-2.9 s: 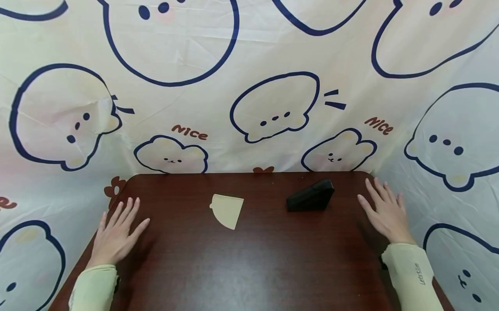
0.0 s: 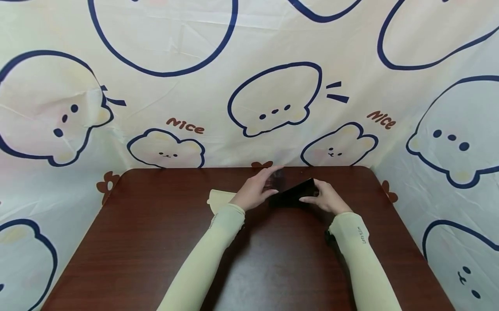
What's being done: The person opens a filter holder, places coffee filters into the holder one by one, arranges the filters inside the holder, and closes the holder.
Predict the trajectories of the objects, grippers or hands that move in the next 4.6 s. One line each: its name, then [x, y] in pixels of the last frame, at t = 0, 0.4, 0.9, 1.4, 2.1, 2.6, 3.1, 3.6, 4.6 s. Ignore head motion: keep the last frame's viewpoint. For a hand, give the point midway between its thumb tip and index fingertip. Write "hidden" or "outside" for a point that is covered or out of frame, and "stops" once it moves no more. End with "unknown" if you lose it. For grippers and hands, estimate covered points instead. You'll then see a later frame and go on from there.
tan paper coffee filter: [220, 200] [220, 200] [220, 200] [220, 200] [220, 200] [227, 207] [227, 206] [227, 204] [233, 196]
left hand: [276, 179] [253, 184] [250, 187] [246, 184] [221, 195] [221, 194] [225, 197] [219, 190] [218, 197]

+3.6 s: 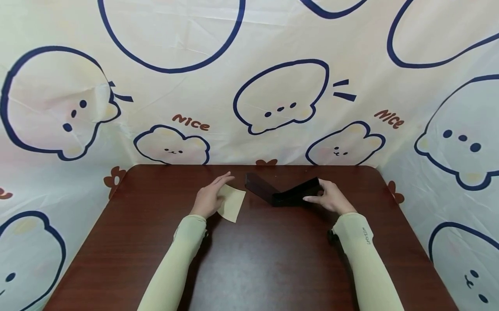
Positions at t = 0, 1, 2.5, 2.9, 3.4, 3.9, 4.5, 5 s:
tan paper coffee filter: [232, 200] [239, 193] [249, 157] [271, 154] [288, 158] [307, 166] [312, 174] [312, 178]
left hand: [223, 187] [222, 194] [219, 162] [237, 159] [262, 164] [281, 171] [288, 178] [289, 182]

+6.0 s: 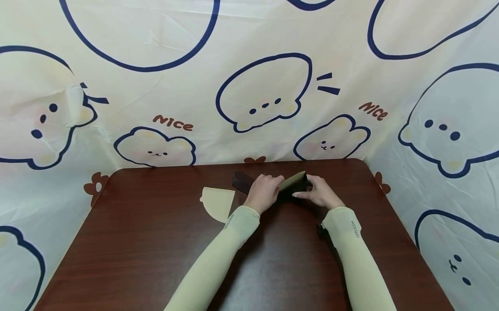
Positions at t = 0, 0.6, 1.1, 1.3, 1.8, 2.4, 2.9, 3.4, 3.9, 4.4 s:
left hand: [275, 187] [276, 187] [277, 188] [278, 187] [277, 184] [278, 184] [280, 182] [277, 168] [217, 153] [206, 187]

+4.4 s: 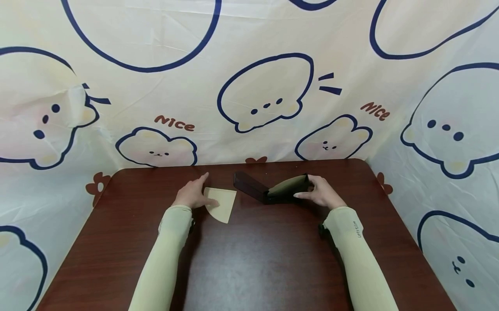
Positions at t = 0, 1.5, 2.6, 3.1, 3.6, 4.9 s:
tan paper coffee filter: [222, 204] [222, 198] [220, 189] [218, 180] [219, 162] [272, 165]
left hand: [208, 187] [208, 186] [207, 184] [207, 177] [205, 159] [258, 160]

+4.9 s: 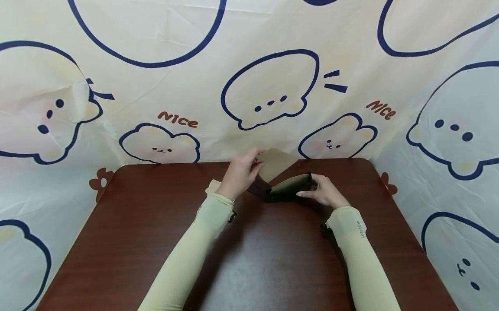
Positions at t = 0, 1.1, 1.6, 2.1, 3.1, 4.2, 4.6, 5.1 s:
tan paper coffee filter: [275, 163] [290, 181] [293, 182] [294, 181] [295, 180] [290, 183] stops
left hand: [261, 158] [283, 177] [286, 178] [288, 178] [288, 179] [276, 164] [243, 151] [232, 150]

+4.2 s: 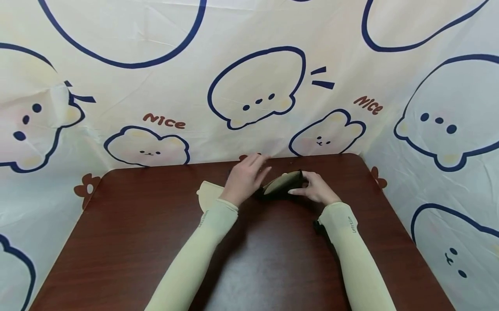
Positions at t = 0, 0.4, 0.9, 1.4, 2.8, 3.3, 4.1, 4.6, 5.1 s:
tan paper coffee filter: [210, 194] [210, 194] [210, 194] [210, 194] [217, 197] [218, 197] [210, 179] [202, 164] [206, 161]
left hand: [266, 163] [232, 151] [221, 150] [210, 151] [207, 191] [212, 192] [205, 183] [198, 167] [201, 160]

